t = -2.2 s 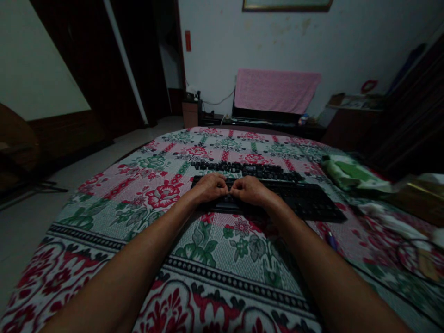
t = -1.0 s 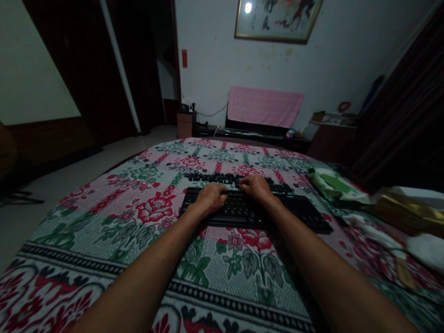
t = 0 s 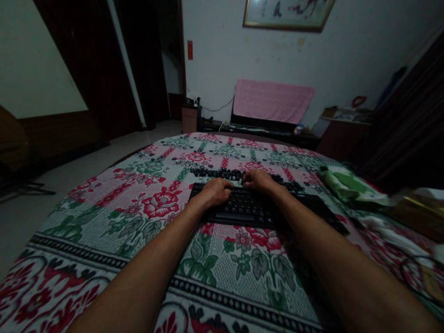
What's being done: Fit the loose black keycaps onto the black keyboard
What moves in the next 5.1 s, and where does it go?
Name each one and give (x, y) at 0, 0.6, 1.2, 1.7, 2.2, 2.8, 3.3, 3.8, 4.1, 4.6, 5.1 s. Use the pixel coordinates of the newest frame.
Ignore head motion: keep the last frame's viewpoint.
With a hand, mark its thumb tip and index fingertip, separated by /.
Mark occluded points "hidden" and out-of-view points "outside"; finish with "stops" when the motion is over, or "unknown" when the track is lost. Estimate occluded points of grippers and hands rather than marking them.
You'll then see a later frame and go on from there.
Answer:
black keycap: hidden (243, 180) (235, 193) (237, 193) (237, 200) stops
left hand: (229, 191)/(235, 189) (230, 192)/(235, 189) (232, 193)/(233, 192) (236, 195)/(234, 198) (234, 198)/(235, 201) stops
right hand: (246, 185)/(244, 181) (246, 185)/(244, 181) (239, 204)/(235, 199) (241, 200)/(237, 196) (241, 203)/(237, 201) (241, 205)/(237, 205) (240, 206)/(237, 205) (241, 203)/(238, 205) stops

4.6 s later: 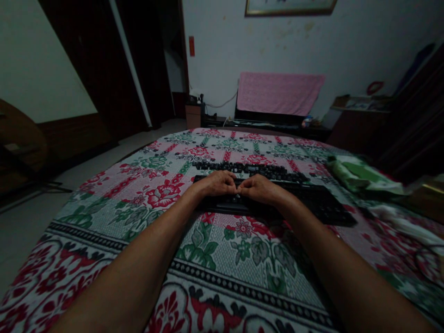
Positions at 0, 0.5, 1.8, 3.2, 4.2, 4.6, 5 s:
black keycap: hidden hidden (250, 172) (242, 193) stops
left hand: (236, 191)/(235, 192) (235, 192)/(235, 192) (233, 183)/(237, 180) (232, 184)/(237, 180) (244, 194)/(240, 186) stops
right hand: (240, 190)/(241, 197) (241, 191)/(241, 195) (255, 177)/(251, 172) (248, 198)/(242, 194) stops

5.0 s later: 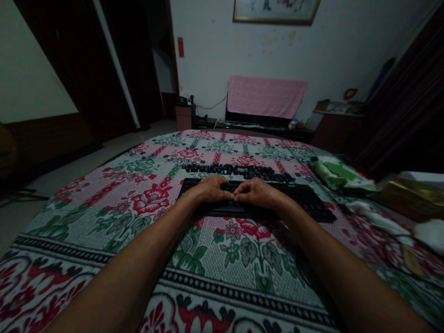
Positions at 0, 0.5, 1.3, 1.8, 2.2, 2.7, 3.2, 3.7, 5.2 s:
black keycap: (233, 195) (234, 196) (234, 196) (233, 195) (233, 196) (233, 196) (233, 195) (232, 196) (235, 183)
left hand: (233, 196)/(229, 188) (232, 195)/(231, 186) (226, 194)/(229, 189) (229, 194)/(231, 187) (231, 194)/(231, 188) (233, 196)/(230, 183) (233, 195)/(230, 183) (233, 196)/(229, 183) (230, 183)/(233, 182)
right hand: (237, 199)/(234, 198) (237, 199)/(235, 198) (237, 198)/(235, 199) (236, 198)/(235, 200) (237, 198)/(234, 199) (236, 198)/(234, 199) (237, 199)/(233, 199) (236, 199)/(234, 199) (242, 186)/(238, 186)

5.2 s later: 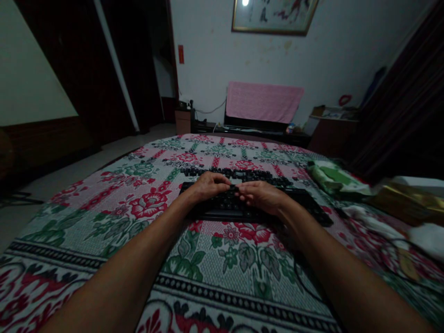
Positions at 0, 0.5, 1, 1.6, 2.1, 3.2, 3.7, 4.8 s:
black keycap: (233, 188) (234, 189) (233, 191) (233, 197) stops
left hand: (228, 188)/(231, 186) (231, 191)/(232, 189) (231, 192)/(231, 192) (224, 186)/(224, 187) (225, 188)/(226, 191) (230, 197)/(228, 199) stops
right hand: (240, 190)/(236, 190) (238, 193)/(234, 188) (236, 195)/(233, 191) (237, 201)/(234, 198) (236, 200)/(235, 203) stops

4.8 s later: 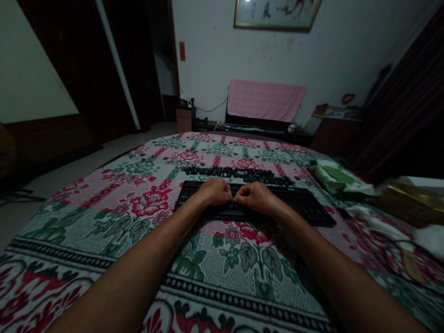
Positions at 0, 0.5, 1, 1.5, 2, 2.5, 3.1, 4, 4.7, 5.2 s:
black keycap: hidden hidden hidden (245, 176) (244, 179) (240, 197) (241, 190) (240, 195) (241, 196) (240, 199)
left hand: (230, 197)/(230, 200) (223, 184)/(224, 184) (223, 186)/(224, 184) (223, 186)/(224, 185) (223, 186)/(224, 183) (223, 188)/(224, 183) (243, 194)/(241, 196) (238, 195)/(234, 202) (240, 198)/(240, 196) (238, 202)/(241, 201)
right hand: (236, 199)/(237, 201) (252, 180)/(250, 177) (248, 182)/(245, 177) (249, 182)/(244, 179) (248, 181)/(245, 178) (246, 200)/(239, 201) (246, 192)/(242, 193) (244, 199)/(240, 196) stops

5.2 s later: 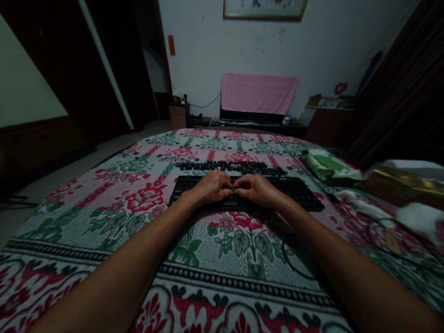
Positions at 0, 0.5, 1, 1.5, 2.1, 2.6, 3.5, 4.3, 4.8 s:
left hand: (231, 192)/(235, 192) (227, 189)/(233, 191) (228, 189)/(233, 192) (233, 191)/(233, 192) (232, 192)/(232, 192) (231, 192)/(232, 192) (235, 193)/(234, 190) (238, 210)/(237, 187) (229, 207)/(230, 186)
right hand: (238, 191)/(234, 189) (236, 192)/(235, 192) (237, 193)/(235, 193) (236, 193)/(235, 192) (238, 191)/(236, 193) (238, 192)/(234, 192) (282, 178)/(274, 172) (300, 188)/(300, 185) (301, 188)/(297, 185)

